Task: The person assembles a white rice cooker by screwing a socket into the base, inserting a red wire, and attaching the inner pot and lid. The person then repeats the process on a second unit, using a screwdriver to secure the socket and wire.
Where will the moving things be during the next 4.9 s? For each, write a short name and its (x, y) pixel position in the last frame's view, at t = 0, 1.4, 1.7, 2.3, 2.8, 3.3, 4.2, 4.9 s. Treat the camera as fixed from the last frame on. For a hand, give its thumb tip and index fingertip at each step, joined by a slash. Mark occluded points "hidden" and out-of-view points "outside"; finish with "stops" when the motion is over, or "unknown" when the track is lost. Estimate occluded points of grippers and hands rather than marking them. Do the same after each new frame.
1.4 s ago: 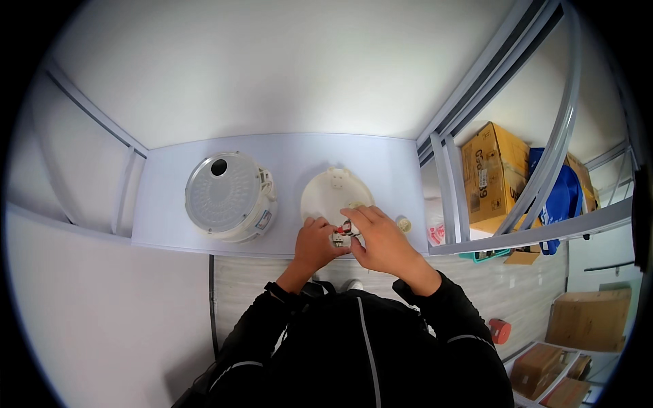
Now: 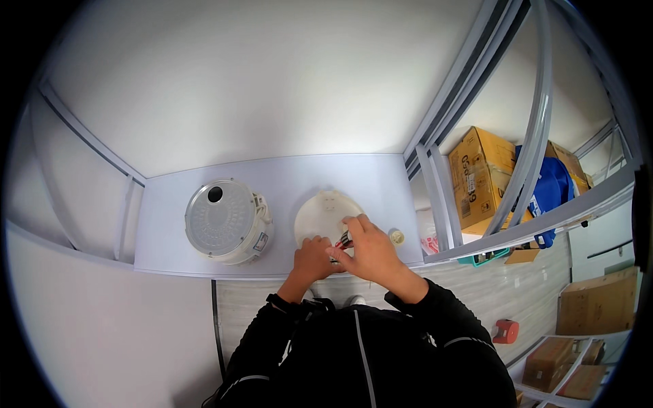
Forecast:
screwdriver with stars-and-stripes handle: (345, 241) (347, 244) (347, 246) (353, 243) (355, 243) (388, 223) (426, 248) (400, 242)
left hand: (344, 268)/(327, 250) (343, 271)/(328, 253) (344, 270)/(329, 253) (335, 255)/(332, 252) (332, 252)/(329, 249) (342, 247)/(341, 245) (368, 254)/(370, 247) (326, 260)/(327, 254)
right hand: (341, 245)/(343, 224) (349, 253)/(342, 232) (352, 252)/(343, 232) (358, 248)/(353, 228) (361, 248)/(358, 229) (393, 228)/(404, 212) (426, 255)/(437, 241) (403, 244)/(415, 225)

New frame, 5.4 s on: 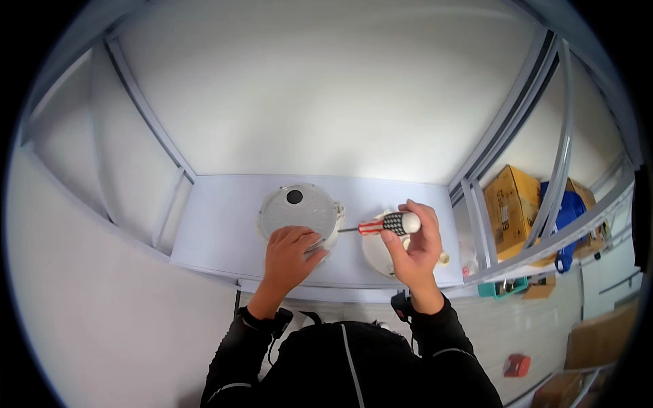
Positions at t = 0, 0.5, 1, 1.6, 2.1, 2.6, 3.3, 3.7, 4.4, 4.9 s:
screwdriver with stars-and-stripes handle: (382, 225) (358, 240) (336, 241) (328, 239) (325, 236) (313, 251) (314, 230) (307, 230) (309, 236) (308, 228)
left hand: (320, 249)/(317, 240) (325, 248)/(325, 243) (311, 255)/(310, 253) (313, 256)/(310, 253) (314, 256)/(311, 253) (315, 257)/(312, 254) (314, 256)/(309, 255) (313, 256)/(308, 252) stops
right hand: (383, 233)/(406, 202) (355, 248)/(384, 217) (332, 250)/(355, 218) (328, 245)/(349, 213) (323, 242)/(341, 211) (310, 263)/(323, 234) (317, 237)/(324, 202) (310, 239)/(307, 207) (314, 238)/(310, 209) (308, 236)/(308, 207)

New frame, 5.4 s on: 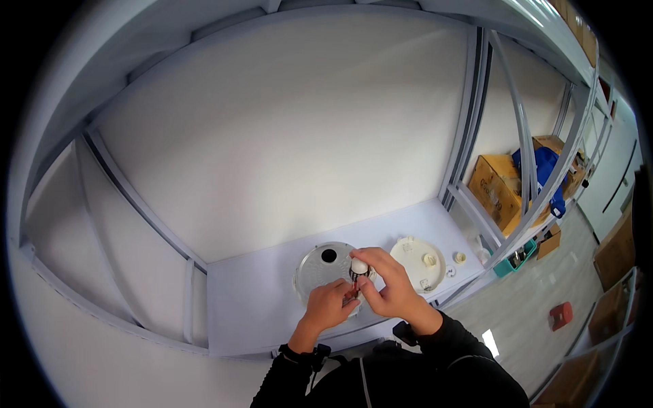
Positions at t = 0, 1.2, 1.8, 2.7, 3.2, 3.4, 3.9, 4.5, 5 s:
screwdriver with stars-and-stripes handle: (357, 274) (364, 272) (367, 263) (382, 258) (369, 274) stops
left hand: (357, 301)/(351, 294) (359, 298)/(353, 293) (359, 297)/(349, 294) (353, 302)/(350, 290) (327, 310)/(326, 303) (334, 311)/(330, 306) (361, 296)/(352, 295) stops
right hand: (350, 284)/(352, 256) (363, 279)/(355, 253) (364, 269)/(370, 231) (380, 264)/(390, 233) (367, 281)/(374, 248) (364, 284)/(369, 252) (366, 285)/(371, 254) (366, 281)/(368, 252) (359, 290)/(368, 258)

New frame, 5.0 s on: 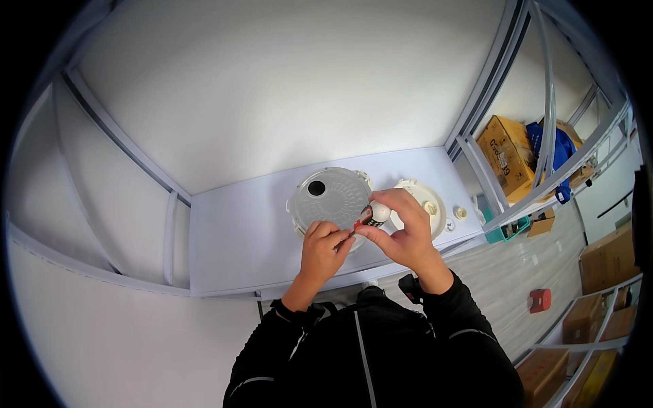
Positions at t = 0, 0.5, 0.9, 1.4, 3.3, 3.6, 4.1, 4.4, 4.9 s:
right hand: (358, 232)/(372, 195) (355, 229)/(362, 182) (358, 227)/(357, 190) (359, 223)/(354, 196) (373, 225)/(366, 195) (366, 227)/(365, 195) (364, 225)/(368, 182) (362, 215)/(366, 175) (365, 212)/(363, 175)

